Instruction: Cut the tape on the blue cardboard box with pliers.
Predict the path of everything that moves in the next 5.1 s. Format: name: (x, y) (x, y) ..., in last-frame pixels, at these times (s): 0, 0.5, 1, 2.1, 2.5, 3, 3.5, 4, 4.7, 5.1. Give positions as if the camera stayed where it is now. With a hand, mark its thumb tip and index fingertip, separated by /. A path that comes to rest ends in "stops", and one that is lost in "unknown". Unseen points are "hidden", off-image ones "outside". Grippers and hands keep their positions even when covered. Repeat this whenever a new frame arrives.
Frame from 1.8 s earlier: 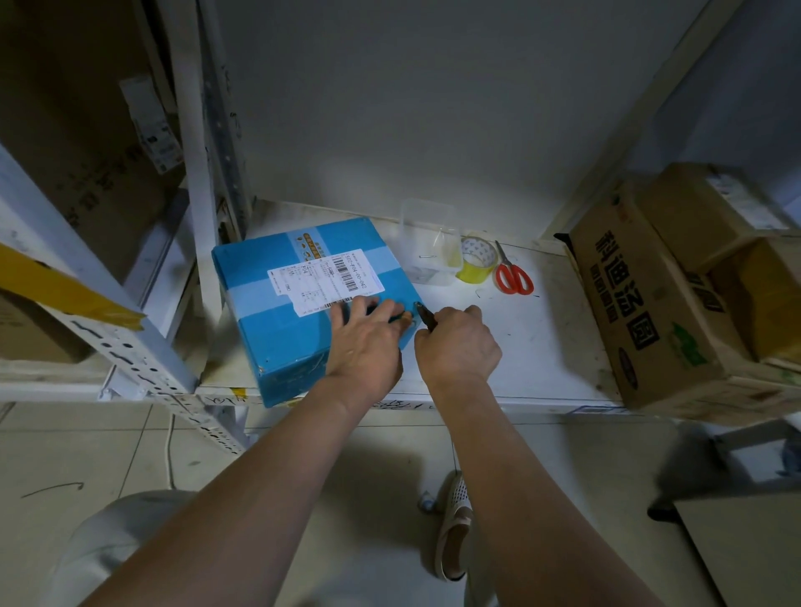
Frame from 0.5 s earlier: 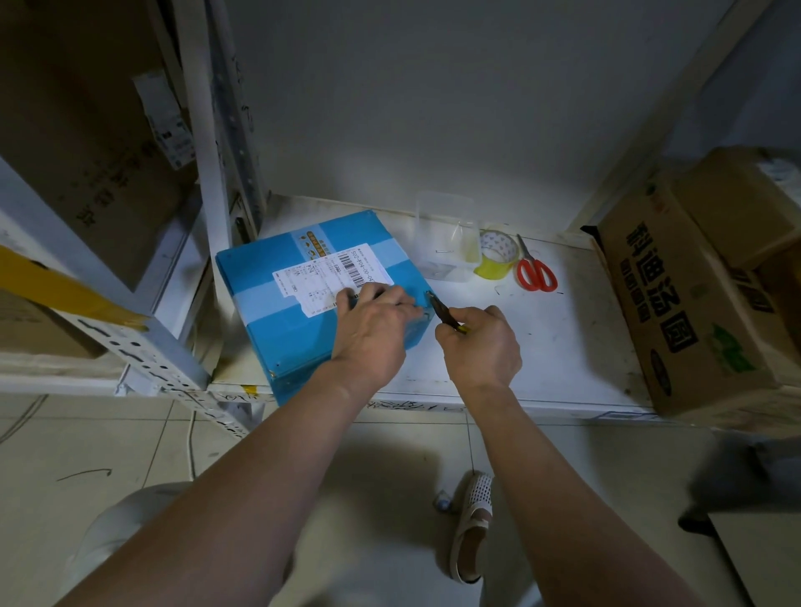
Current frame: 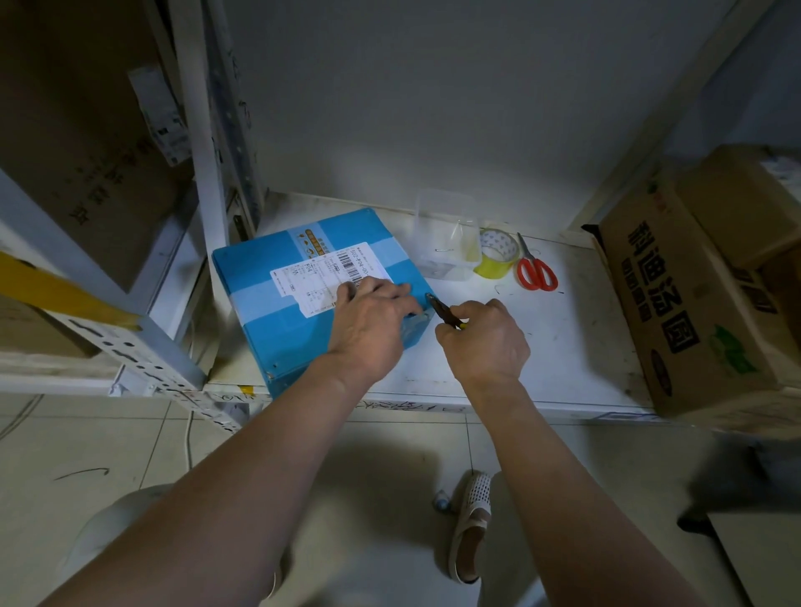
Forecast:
blue cardboard box: (320, 297) (320, 295) (320, 295) (338, 294) (333, 289) (340, 296) stops
yellow-handled pliers: (456, 322) (455, 321) (454, 313) (477, 239) (460, 261) (462, 301) (470, 342) (464, 343) (472, 321) (461, 344)
left hand: (391, 323)/(423, 290) (388, 322)/(421, 287) (393, 321)/(424, 290) (457, 307)/(411, 246) (430, 346)/(423, 277) (367, 370)/(407, 321) (392, 361)/(417, 306) (395, 363)/(420, 308) (393, 357)/(424, 310) (397, 356)/(424, 309)
right hand: (444, 312)/(456, 304) (442, 316)/(454, 301) (443, 303)/(454, 292) (468, 240)/(466, 242) (447, 251)/(451, 248) (454, 288)/(458, 285) (460, 340)/(462, 321) (454, 336)/(459, 318) (461, 321)/(465, 302) (454, 337)/(460, 328)

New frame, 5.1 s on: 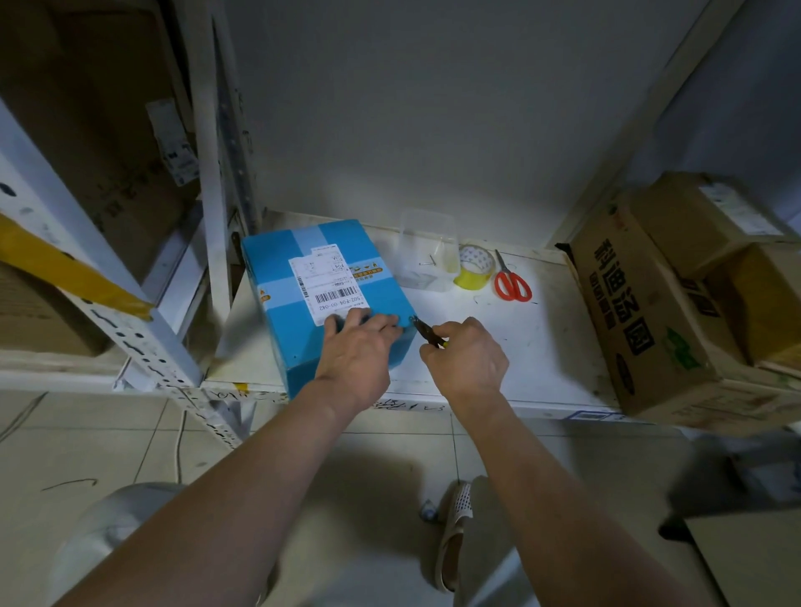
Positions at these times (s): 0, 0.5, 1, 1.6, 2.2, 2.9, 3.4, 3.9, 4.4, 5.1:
yellow-handled pliers: (437, 340) (439, 340) (443, 346) (433, 340) (427, 344) (464, 302) (446, 264) (449, 258) (446, 287) (421, 308)
left hand: (379, 351)/(404, 310) (378, 349)/(403, 309) (379, 343)/(405, 309) (384, 344)/(405, 312) (376, 336)/(404, 309) (393, 327)/(406, 325) (434, 301)/(389, 265) (419, 326)/(393, 270) (337, 368)/(378, 315) (334, 340)/(359, 311)
right hand: (431, 334)/(436, 327) (431, 336)/(434, 328) (433, 342)/(439, 329) (439, 338)/(438, 329) (424, 353)/(429, 346) (460, 311)/(459, 307) (435, 276)/(448, 272) (431, 263)/(442, 248) (434, 291)/(437, 278) (402, 321)/(410, 312)

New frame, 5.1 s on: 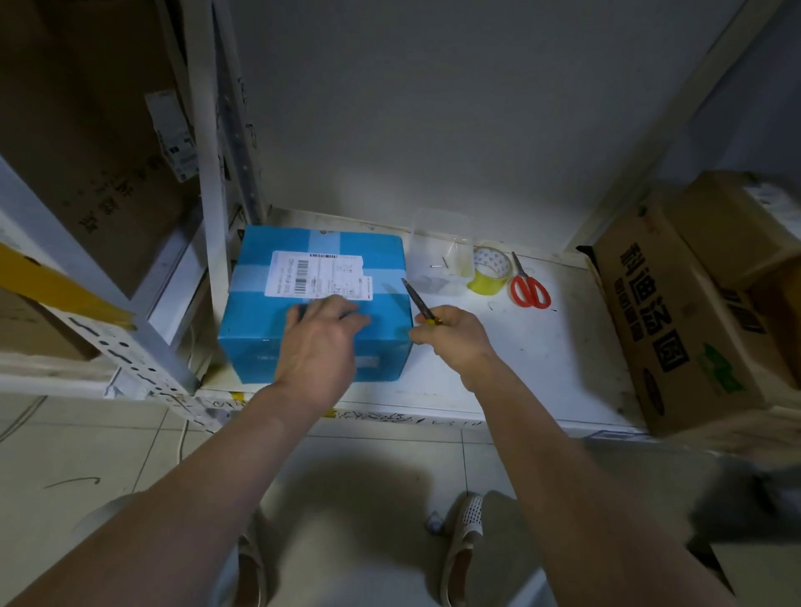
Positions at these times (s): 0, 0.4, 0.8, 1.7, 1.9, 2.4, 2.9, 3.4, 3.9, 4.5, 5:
yellow-handled pliers: (431, 318) (455, 348) (450, 346) (405, 343) (427, 360) (432, 361) (431, 363) (432, 366) (439, 365) (435, 364) (462, 321)
left hand: (335, 351)/(363, 320) (353, 373)/(387, 337) (366, 354)/(398, 319) (371, 362)/(398, 318) (367, 360)/(397, 318) (366, 360)/(398, 320) (372, 356)/(399, 319) (370, 357)/(397, 316) (368, 354)/(399, 317) (366, 353)/(398, 317) (370, 347)/(399, 321)
right hand: (409, 332)/(419, 322) (436, 351)/(439, 326) (441, 343)/(437, 320) (415, 331)/(431, 324) (429, 355)/(437, 347) (424, 355)/(437, 339) (431, 356)/(445, 342) (426, 359)/(440, 344) (432, 361)/(445, 343) (426, 363)/(440, 343) (450, 316)/(462, 298)

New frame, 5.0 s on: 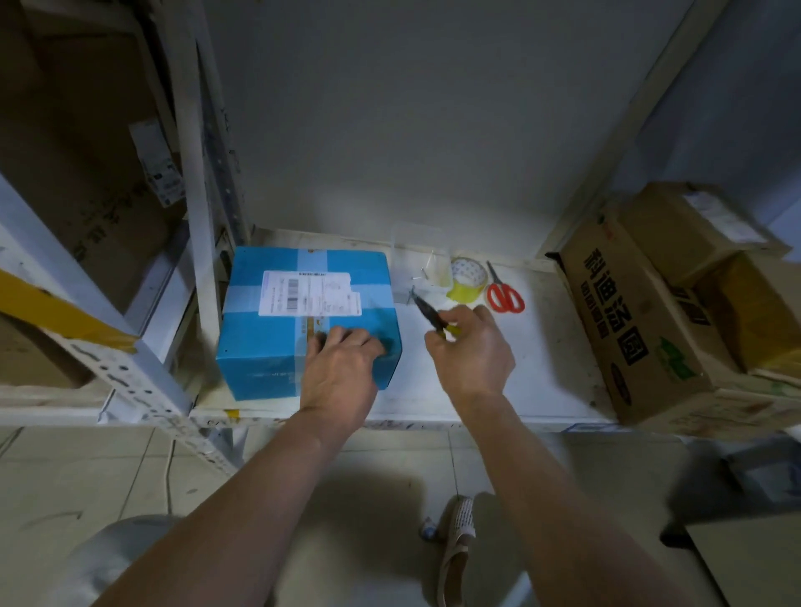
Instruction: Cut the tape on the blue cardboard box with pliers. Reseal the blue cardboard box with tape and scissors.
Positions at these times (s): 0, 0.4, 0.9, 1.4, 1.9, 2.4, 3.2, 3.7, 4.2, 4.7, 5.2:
yellow-handled pliers: (444, 327) (463, 293) (442, 270) (452, 334) (468, 331) (471, 343) stops
yellowish tape roll: (466, 280) (466, 280) (466, 280) (466, 280) (466, 280) (467, 281) (449, 329) (401, 395) (399, 416) (418, 406) (428, 405)
left hand: (361, 356)/(386, 331) (374, 366)/(388, 339) (388, 341)/(389, 323) (393, 338)/(393, 319) (394, 326)/(395, 309) (400, 315)/(396, 306) (387, 359)/(395, 353) (384, 352)/(384, 341) (417, 408)/(394, 361) (402, 378)/(414, 355) (401, 382)/(409, 391)
right hand: (433, 323)/(443, 306) (456, 298)/(462, 287) (441, 277)/(448, 269) (440, 339)/(458, 338) (459, 332)/(477, 335) (478, 295)/(472, 287) (474, 358)/(464, 357) (440, 425)/(431, 420) (403, 414)/(394, 414) (432, 397)/(423, 393) (446, 394)/(444, 393)

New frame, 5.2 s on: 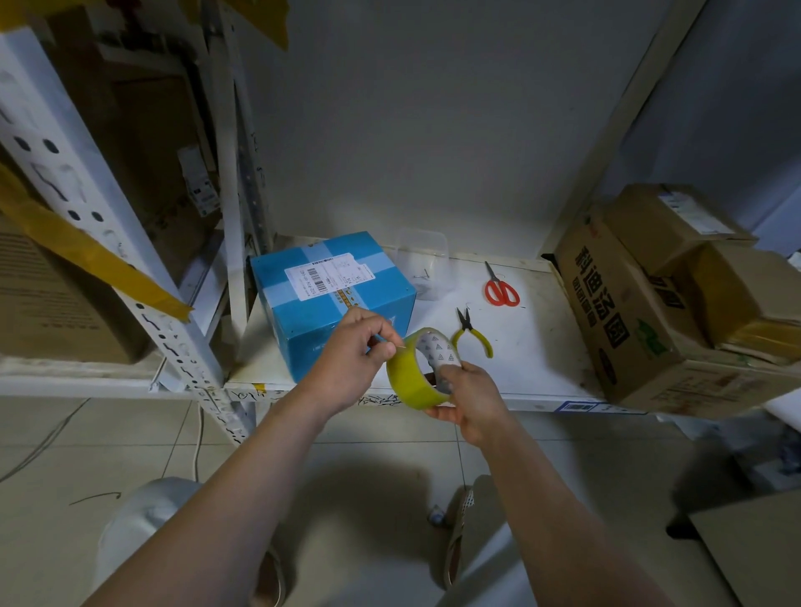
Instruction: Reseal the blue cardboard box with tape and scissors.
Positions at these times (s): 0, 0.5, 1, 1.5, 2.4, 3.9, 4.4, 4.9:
yellowish tape roll: (423, 368) (437, 358) (444, 341) (449, 336) (436, 313) (421, 324) (421, 327) (400, 351)
left hand: (398, 342)/(403, 346) (393, 349)/(405, 341) (402, 328)/(385, 337) (404, 356)/(398, 342) (390, 276)/(393, 282) (382, 268)/(390, 267) (380, 314)/(405, 269) (378, 316)/(400, 302)
right hand: (438, 359)/(436, 359) (442, 359)/(446, 342) (454, 330)/(457, 311) (460, 330)/(462, 314) (427, 328)/(451, 317) (407, 332)/(433, 321) (407, 342)/(430, 331) (383, 368)/(396, 367)

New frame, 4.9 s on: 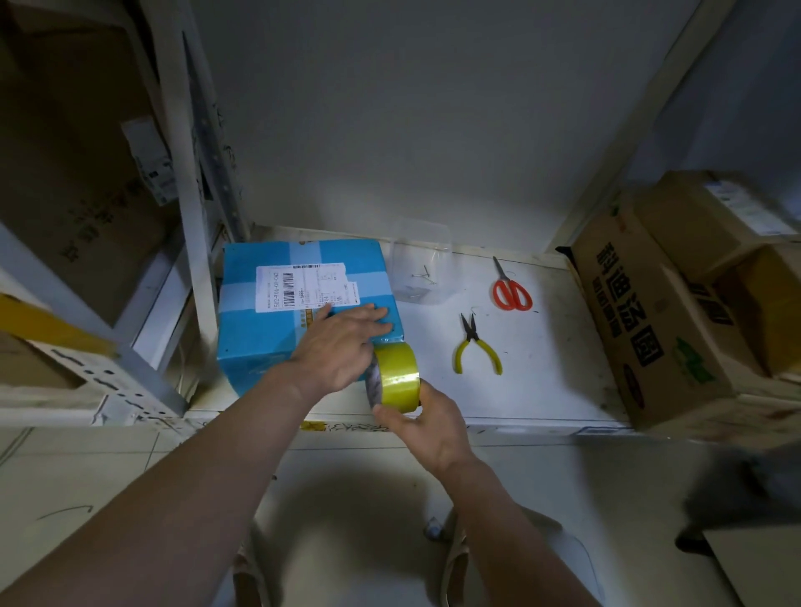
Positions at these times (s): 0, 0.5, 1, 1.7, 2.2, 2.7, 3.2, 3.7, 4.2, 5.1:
yellowish tape roll: (394, 377) (386, 389) (386, 389) (386, 389) (386, 389) (386, 389) (368, 408) (356, 437) (360, 430) (355, 429)
red-handled scissors: (507, 288) (507, 288) (509, 285) (495, 302) (412, 289) (392, 332) (384, 317) (371, 325) (376, 329) (446, 399)
left hand: (368, 336)/(394, 316) (405, 321)/(396, 322) (434, 303)/(427, 299) (406, 323)/(410, 314) (350, 329)/(351, 348) (312, 338)/(321, 352) (370, 378)/(374, 375) (362, 399)/(356, 388) (361, 396)/(360, 385) (370, 382)/(363, 382)
right hand: (372, 404)/(389, 399) (478, 319)/(466, 326) (508, 303)/(520, 293) (493, 298)/(507, 310) (398, 298)/(404, 300) (370, 342)/(380, 353) (364, 334)/(393, 317) (342, 357)/(381, 318) (367, 362)/(384, 319) (432, 415)/(443, 412)

